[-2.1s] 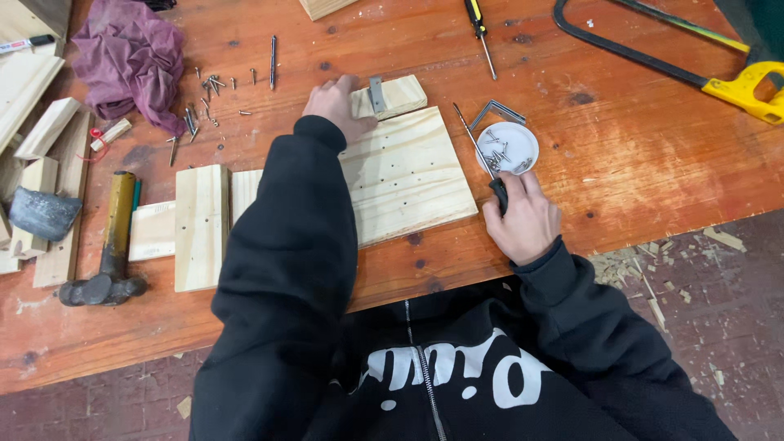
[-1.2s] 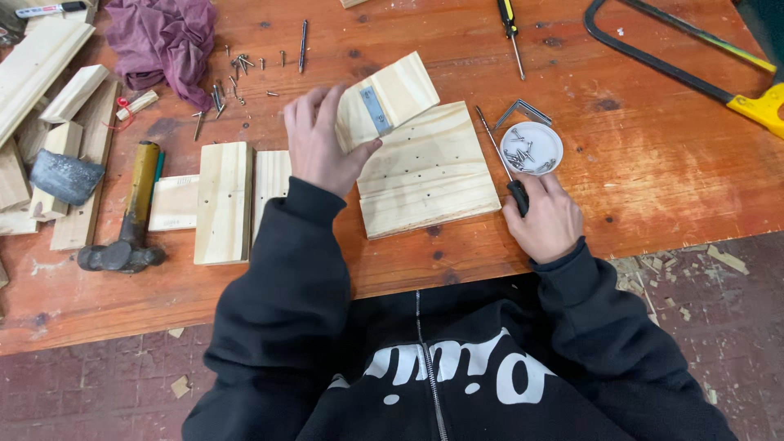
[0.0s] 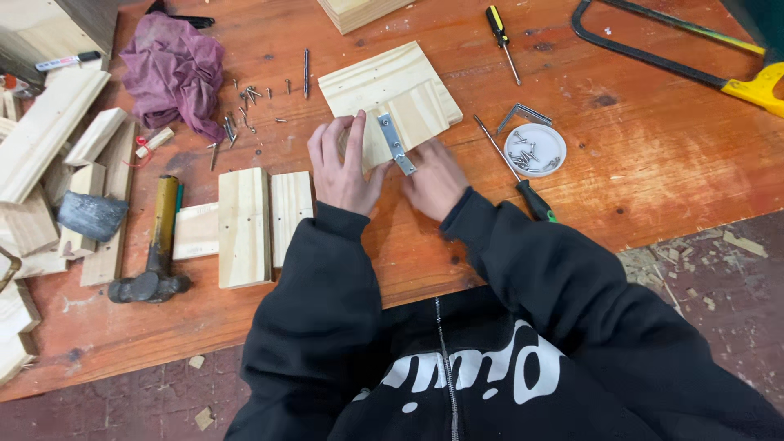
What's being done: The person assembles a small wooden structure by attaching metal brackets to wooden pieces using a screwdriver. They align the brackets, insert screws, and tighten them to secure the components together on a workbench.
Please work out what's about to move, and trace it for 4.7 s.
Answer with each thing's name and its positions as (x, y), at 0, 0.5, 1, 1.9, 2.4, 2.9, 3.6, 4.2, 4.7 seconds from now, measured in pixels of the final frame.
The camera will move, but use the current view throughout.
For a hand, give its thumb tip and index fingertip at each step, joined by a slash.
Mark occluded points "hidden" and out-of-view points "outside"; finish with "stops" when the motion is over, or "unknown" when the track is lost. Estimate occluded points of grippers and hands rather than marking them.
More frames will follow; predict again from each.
small rectangular wooden block: (399, 125) (425, 135) (418, 157) (381, 127) (362, 121) (367, 122) (370, 122) (374, 126) (377, 129)
metal L-shaped bracket: (396, 143) (420, 152) (422, 180) (399, 152) (386, 143) (389, 144) (391, 143) (395, 149) (394, 152)
screwdriver with black and green handle: (514, 174) (514, 174) (514, 174) (513, 162) (452, 195) (452, 201) (454, 204) (458, 188) (458, 186)
left hand: (386, 158)/(362, 111) (412, 167)/(385, 118) (413, 171)/(395, 142) (383, 154)/(368, 152) (367, 149)/(352, 135) (371, 150)/(356, 136) (370, 150)/(354, 135) (377, 157)/(362, 139) (376, 158)/(362, 140)
right hand: (405, 180)/(407, 159) (435, 155)/(442, 137) (431, 170)/(434, 148) (520, 189)/(523, 176) (476, 219)/(468, 202) (476, 211)/(458, 210) (476, 211)/(459, 214) (475, 206)/(481, 187) (477, 205)/(483, 196)

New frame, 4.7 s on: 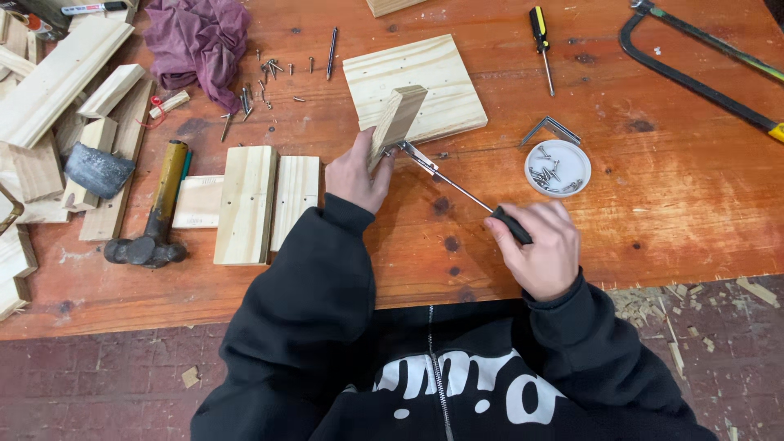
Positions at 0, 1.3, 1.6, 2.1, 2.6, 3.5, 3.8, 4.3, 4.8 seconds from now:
screwdriver with black and green handle: (472, 197) (467, 200) (476, 196) (476, 197) (475, 201) (472, 203) (470, 202) (470, 201) (489, 198)
left hand: (391, 154)/(379, 133) (387, 154)/(379, 127) (389, 154)/(380, 129) (389, 154)/(380, 127) (386, 161)/(380, 141) (388, 163)/(374, 153) (386, 162)/(374, 153) (384, 161)/(374, 149) (385, 159)/(374, 145)
right hand: (488, 219)/(496, 211) (487, 223)/(493, 207) (495, 218)/(504, 208) (496, 218)/(506, 210) (503, 220)/(510, 212) (502, 216)/(505, 220) (497, 220)/(506, 214) (499, 219)/(503, 214) (504, 222)/(507, 203)

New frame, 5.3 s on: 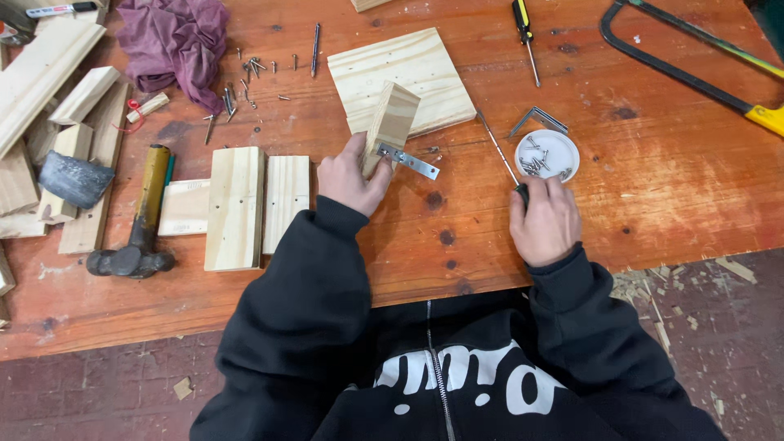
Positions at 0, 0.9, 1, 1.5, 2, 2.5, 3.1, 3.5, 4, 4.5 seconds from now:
small rectangular wooden block: (391, 125) (376, 125) (377, 124) (390, 133) (395, 139) (398, 142) (392, 135) (387, 128) (389, 121) (390, 120)
screwdriver with black and green handle: (507, 167) (509, 176) (509, 176) (509, 176) (509, 176) (509, 176) (511, 176) (503, 174) (462, 212) (458, 219)
right hand: (518, 193)/(524, 183) (418, 182)/(420, 177) (422, 182)/(426, 179) (527, 172)/(529, 172) (536, 153)/(536, 152) (536, 154)/(534, 153) (514, 209)/(522, 187) (535, 208)/(521, 180) (490, 234)/(474, 223) (490, 231)/(469, 228)

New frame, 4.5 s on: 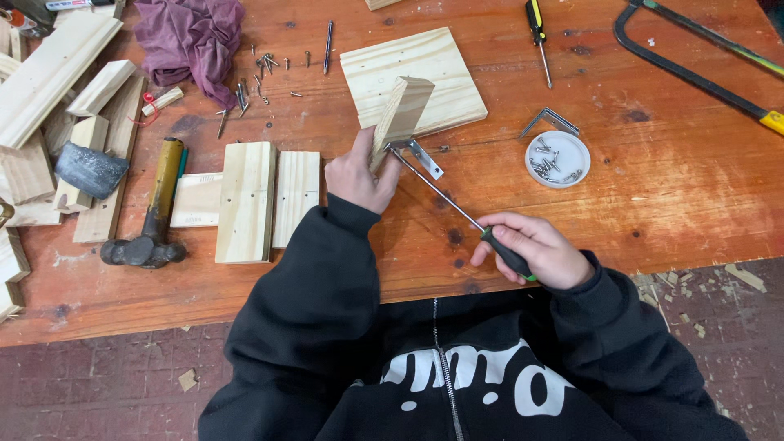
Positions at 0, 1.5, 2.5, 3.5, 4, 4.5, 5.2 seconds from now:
screwdriver with black and green handle: (466, 217) (472, 197) (471, 198) (476, 195) (475, 197) (470, 196) (472, 203)
right hand: (498, 229)/(477, 226) (498, 216)/(495, 203) (499, 219)/(493, 209) (499, 214)/(508, 201) (497, 217)/(506, 206) (496, 216)/(503, 201) (494, 220)/(488, 208)

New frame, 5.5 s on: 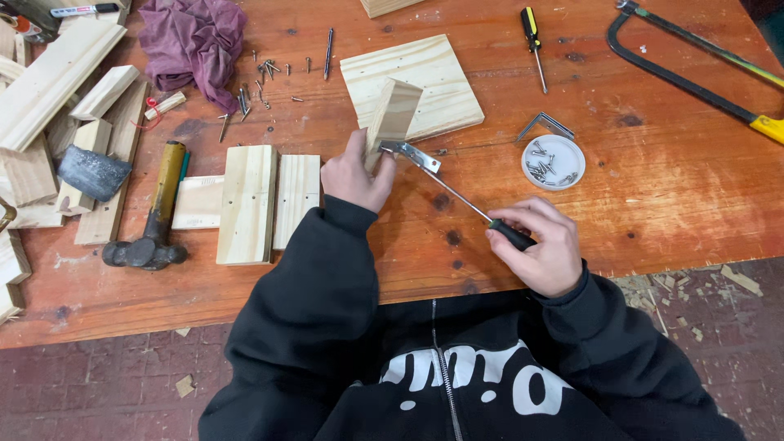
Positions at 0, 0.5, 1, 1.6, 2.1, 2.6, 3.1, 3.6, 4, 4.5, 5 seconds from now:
small rectangular wooden block: (392, 121) (395, 122) (411, 131) (408, 129) (412, 134) (417, 160) (416, 190) (422, 192) (407, 192) stops
metal L-shaped bracket: (412, 152) (415, 153) (427, 163) (424, 162) (426, 170) (432, 179) (486, 176) (512, 177) (550, 144) (549, 119) (547, 117)
screwdriver with black and green handle: (469, 205) (508, 167) (506, 179) stops
left hand: (387, 158)/(374, 138) (387, 160)/(377, 139) (401, 167)/(393, 142) (399, 164)/(389, 139) (404, 169)/(394, 152) (416, 172)/(407, 158) (420, 187)/(404, 170) (432, 184)/(420, 166) (525, 163)/(523, 151) (521, 145)/(520, 138) (513, 147)/(516, 141)
right hand: (488, 230)/(487, 215) (512, 192)/(521, 186) (444, 187)/(445, 181) (438, 182)/(442, 184) (551, 168)/(554, 164) (450, 200)/(447, 194) (513, 185)/(512, 184) (545, 181)/(541, 177) (582, 145)/(581, 139) (574, 138)/(571, 129) (574, 137)/(570, 126)

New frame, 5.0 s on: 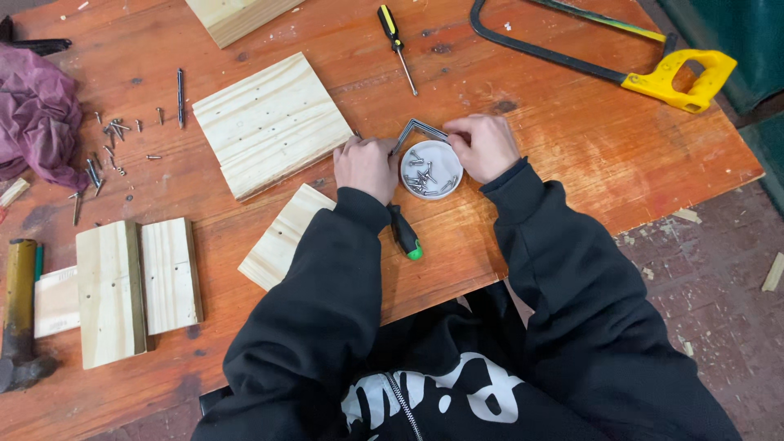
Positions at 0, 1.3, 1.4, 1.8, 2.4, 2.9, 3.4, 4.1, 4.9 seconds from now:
small rectangular wooden block: (287, 235) (288, 244) (284, 241) (186, 253) (156, 278) (160, 276) (159, 275) (156, 276) (144, 280)
left hand: (392, 161)/(395, 154) (290, 307)/(262, 262) (280, 306)/(259, 265) (222, 323)/(160, 296) (189, 327)/(124, 322) (185, 330)/(136, 314) (184, 330)/(139, 309) (186, 331)/(138, 310) (271, 248)/(241, 220)
right hand: (451, 137)/(444, 127) (320, 244)/(317, 202) (310, 243)/(313, 200) (197, 225)/(193, 191) (180, 228)/(169, 211) (199, 234)/(176, 211) (202, 238)/(176, 213) (201, 242)/(176, 211) (275, 185)/(289, 154)

